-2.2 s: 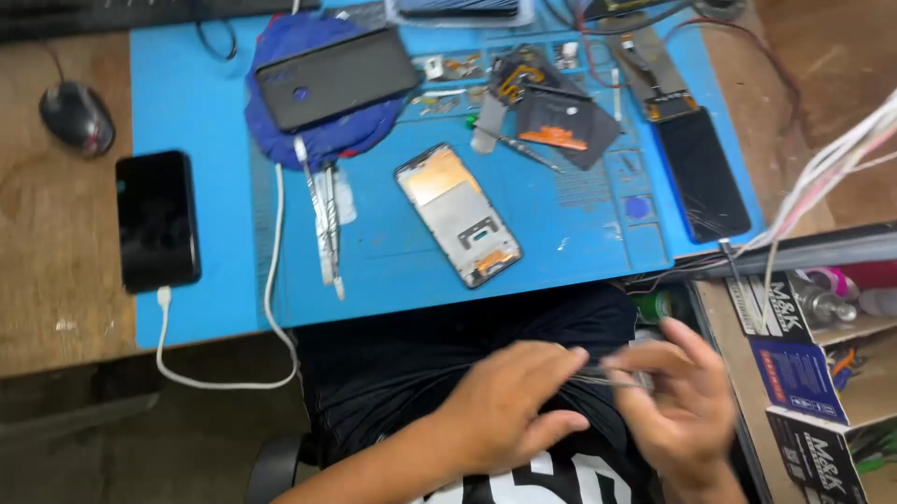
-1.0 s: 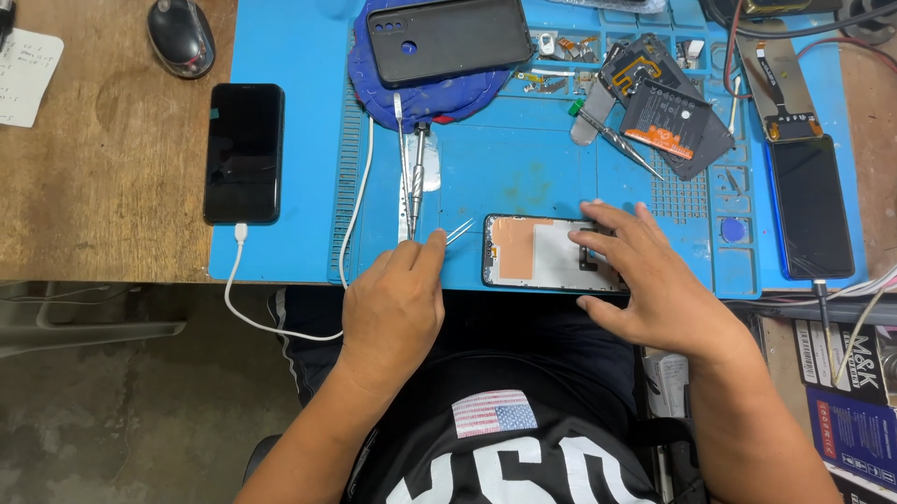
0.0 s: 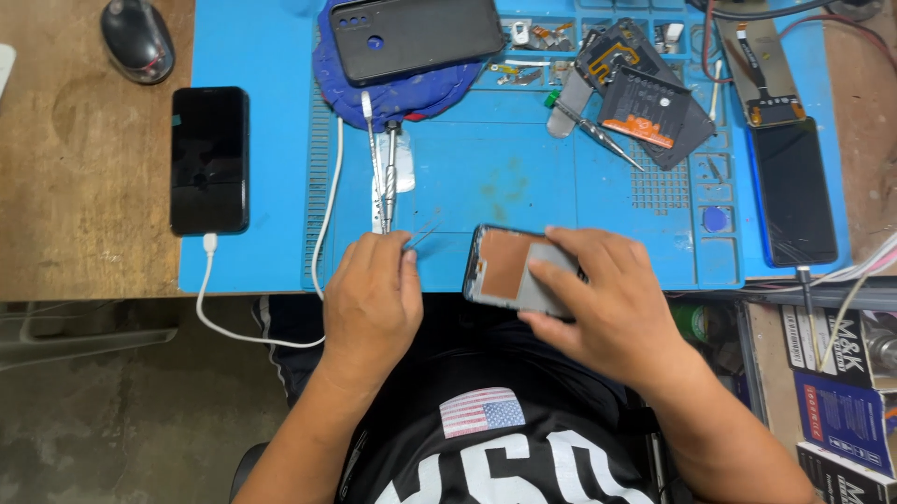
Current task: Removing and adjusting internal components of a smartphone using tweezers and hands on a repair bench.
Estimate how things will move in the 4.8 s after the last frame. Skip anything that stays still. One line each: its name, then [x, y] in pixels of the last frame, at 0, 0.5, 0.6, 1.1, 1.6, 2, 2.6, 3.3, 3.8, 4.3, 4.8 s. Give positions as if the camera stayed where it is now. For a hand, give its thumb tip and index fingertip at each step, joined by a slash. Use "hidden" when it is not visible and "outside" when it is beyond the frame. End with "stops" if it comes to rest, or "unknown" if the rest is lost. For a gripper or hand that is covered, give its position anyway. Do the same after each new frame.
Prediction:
opened smartphone frame with copper patch: [541, 273] [606, 326] [616, 329] [660, 371] [601, 266] [522, 224] [516, 222] [571, 160] [554, 170] stops
fine metal tweezers: [416, 239] [546, 205] [550, 211] [727, 164] [448, 233] [435, 242] [445, 244] [457, 246] [469, 253] [476, 246] [484, 243]
left hand: [405, 254]/[408, 240] [511, 205]/[513, 213] [512, 212]/[523, 212] [681, 165]/[696, 163] [456, 246]/[451, 225] [430, 259]/[424, 239] [414, 265]/[412, 243] [424, 265]/[443, 251] [441, 256]/[455, 254] [448, 248]/[458, 249] [456, 244]/[464, 246]
right hand: [523, 312]/[540, 269] [577, 360]/[604, 321] [582, 365]/[607, 322] [620, 404]/[648, 364] [577, 311]/[587, 256] [566, 229]/[564, 182] [522, 253]/[511, 174] [565, 208]/[579, 154] [562, 210]/[568, 145] [555, 207]/[563, 139] [549, 208]/[561, 142]

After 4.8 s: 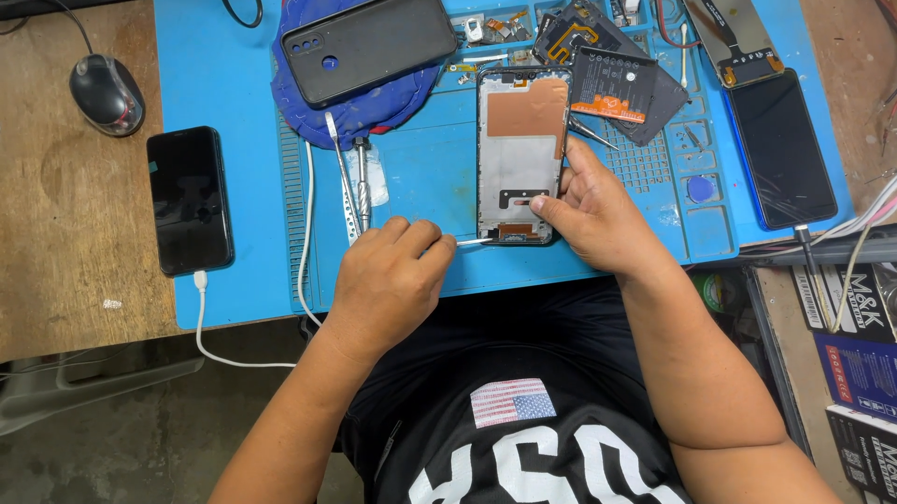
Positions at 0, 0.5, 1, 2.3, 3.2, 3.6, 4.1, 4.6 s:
opened smartphone frame with copper patch: [521, 157] [550, 217] [534, 255] [539, 261] [558, 238] [565, 226] [554, 229] [539, 241]
fine metal tweezers: [465, 244] [428, 209] [437, 223] [457, 237] hidden hidden hidden hidden
left hand: [438, 249]/[446, 249] [456, 226]/[459, 214] [428, 244]/[427, 217] [431, 254]/[440, 238] [442, 244]/[451, 246] [442, 243]/[448, 245] [427, 252]/[439, 245] [406, 269]/[422, 252]
right hand: [528, 199]/[531, 130] [636, 241]/[664, 185] [545, 309]/[535, 245] [565, 316]/[551, 250] [580, 282]/[559, 219] [588, 266]/[562, 210] [573, 271]/[550, 213] [557, 287]/[542, 229]

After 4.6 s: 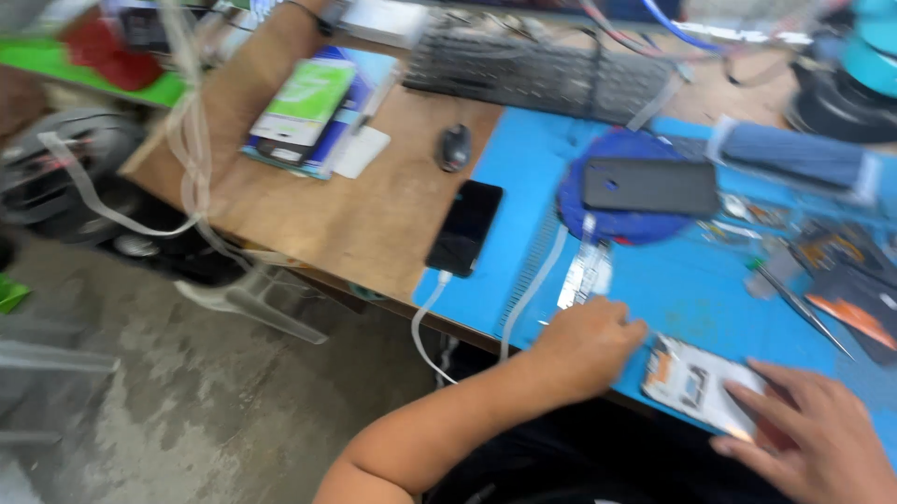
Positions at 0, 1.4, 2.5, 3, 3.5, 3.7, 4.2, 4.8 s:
opened smartphone frame with copper patch: [719, 393] [738, 388] stops
left hand: [600, 347]/[621, 340] [628, 339]/[642, 332] [634, 329]/[630, 335] [636, 323]/[632, 333] [648, 321]/[658, 324] [635, 326]/[643, 329] [636, 330]/[643, 329] [641, 323]/[639, 327]
right hand: [722, 446]/[727, 384] [721, 427]/[737, 386] stops

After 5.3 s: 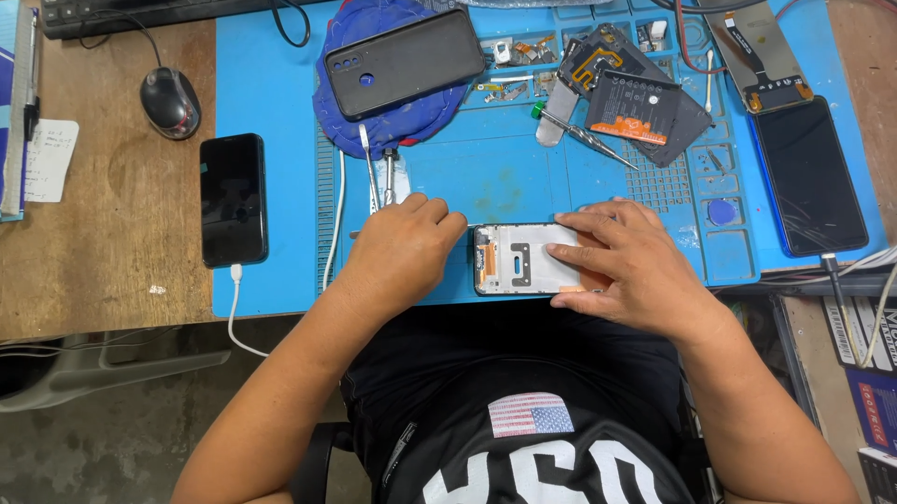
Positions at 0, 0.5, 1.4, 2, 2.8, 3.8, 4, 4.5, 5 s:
opened smartphone frame with copper patch: [547, 259] [547, 259] [546, 258] [546, 258] [542, 256] [552, 237] stops
fine metal tweezers: [469, 225] [469, 228] [499, 286] [523, 332] [467, 234] stops
left hand: [443, 229]/[444, 238] [444, 233]/[443, 240] [494, 301]/[508, 294] [492, 344]/[506, 326] [442, 250]/[457, 243] [463, 226]/[471, 232] [445, 233]/[459, 229] stops
right hand: [549, 299]/[553, 254] [548, 301]/[552, 254] [552, 306]/[550, 280] [655, 310]/[635, 311] [561, 299]/[557, 258] [518, 300]/[507, 274] stops

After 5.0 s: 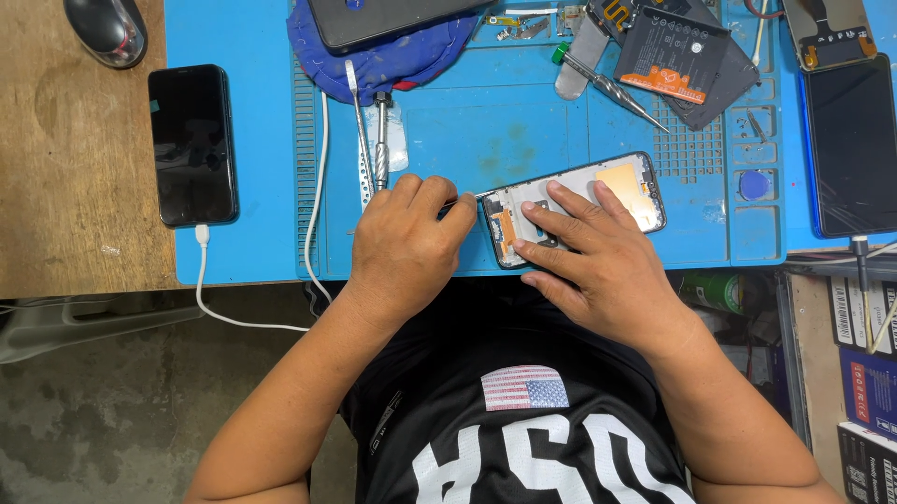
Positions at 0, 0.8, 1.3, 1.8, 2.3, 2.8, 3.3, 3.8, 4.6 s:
opened smartphone frame with copper patch: [573, 210] [575, 210] [577, 210] [576, 210] [579, 208] [582, 212] [585, 213] stops
fine metal tweezers: [478, 196] [480, 197] [493, 196] [494, 189] [497, 189] [495, 190] [491, 189] [490, 191] [480, 198]
left hand: [443, 202]/[465, 200] [446, 198]/[466, 199] [458, 195]/[476, 202] [467, 188]/[484, 186] [467, 186]/[480, 191] [459, 192]/[467, 196] [473, 210]/[473, 202] [468, 199]/[468, 203] [450, 216]/[469, 205]

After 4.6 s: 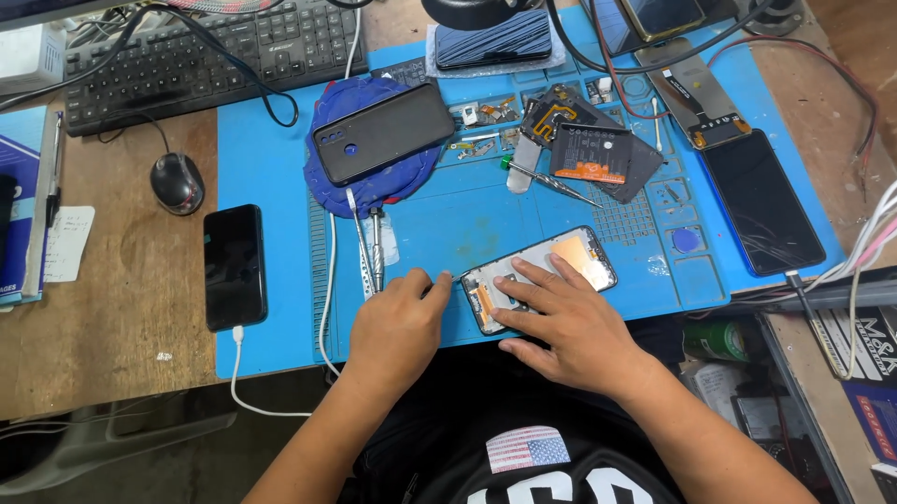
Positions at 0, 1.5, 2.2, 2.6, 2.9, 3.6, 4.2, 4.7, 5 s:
fine metal tweezers: [454, 279] [458, 273] [467, 282] [466, 276] [467, 278] [467, 278] [476, 270] [467, 273] [468, 275]
left hand: [431, 296]/[446, 285] [434, 281]/[439, 281] [443, 285]/[454, 284] [445, 289]/[455, 284] [448, 290]/[457, 285] [447, 291]/[456, 284] [463, 278]/[468, 276] [453, 280]/[455, 283] [453, 283]/[457, 284]
right hand: [498, 343]/[490, 318] [474, 309]/[487, 265] [486, 335]/[490, 294] stops

